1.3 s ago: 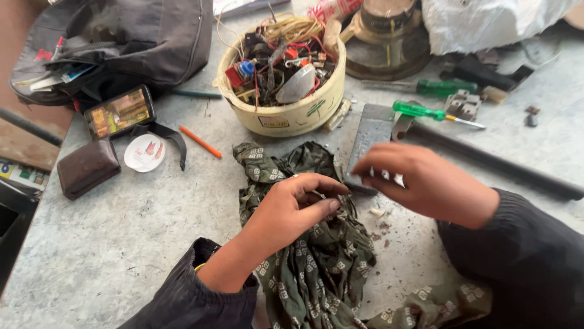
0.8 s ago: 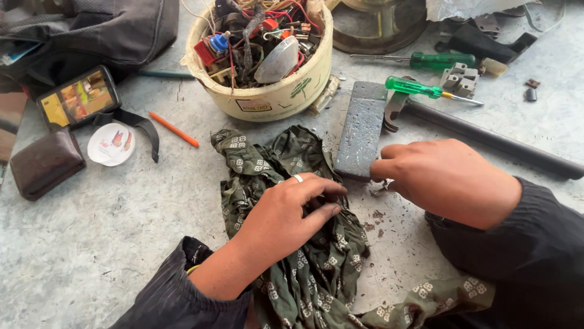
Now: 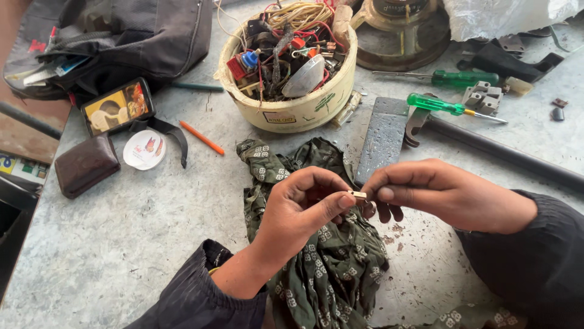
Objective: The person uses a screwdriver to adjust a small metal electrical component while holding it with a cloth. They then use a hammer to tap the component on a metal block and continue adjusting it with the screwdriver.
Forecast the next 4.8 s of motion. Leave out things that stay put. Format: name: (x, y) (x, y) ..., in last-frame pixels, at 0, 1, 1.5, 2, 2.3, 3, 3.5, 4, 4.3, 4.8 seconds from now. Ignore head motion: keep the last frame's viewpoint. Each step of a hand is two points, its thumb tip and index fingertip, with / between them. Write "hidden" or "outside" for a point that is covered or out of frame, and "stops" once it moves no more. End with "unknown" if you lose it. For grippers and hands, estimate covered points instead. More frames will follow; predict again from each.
small black electrical component: hidden hidden (335, 225) (331, 227) (328, 225) (343, 180) (368, 200) (360, 190) (367, 194) (352, 179)
small pale metal piece: (359, 195) (364, 214) outside outside hidden hidden hidden hidden hidden hidden
left hand: (344, 199)/(345, 192) (330, 220)/(331, 208) (324, 235)/(338, 213) (323, 235)/(328, 218) (328, 245)/(329, 225) (330, 191)/(326, 172) (356, 207)/(361, 187) (359, 206)/(365, 176) (359, 208)/(365, 181) (355, 195)/(358, 173)
right hand: (383, 196)/(361, 200) (374, 215)/(359, 204) outside outside (359, 8)/outside (367, 183)/(354, 165) (381, 206)/(372, 200) (384, 208)/(372, 191) (384, 211)/(376, 191) (400, 170)/(396, 150)

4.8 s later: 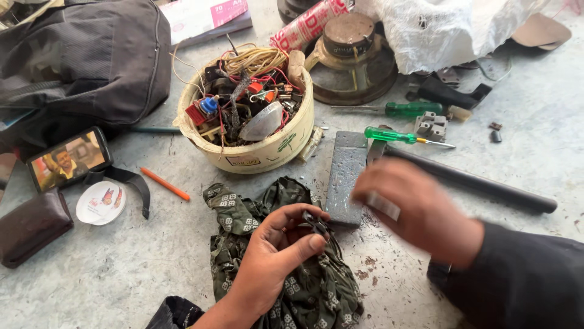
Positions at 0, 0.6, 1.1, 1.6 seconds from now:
green screwdriver with yellow collar: (408, 138) (402, 154) (358, 216) (345, 238)
small black electrical component: (316, 222) (301, 217) (270, 210) (268, 200)
left hand: (319, 239)/(321, 215) (303, 232)/(296, 207) (273, 225)/(269, 196) (254, 206)/(263, 186)
right hand: (360, 209)/(354, 192) (402, 164)/(418, 139) (381, 236)/(360, 208) (357, 254)/(328, 228)

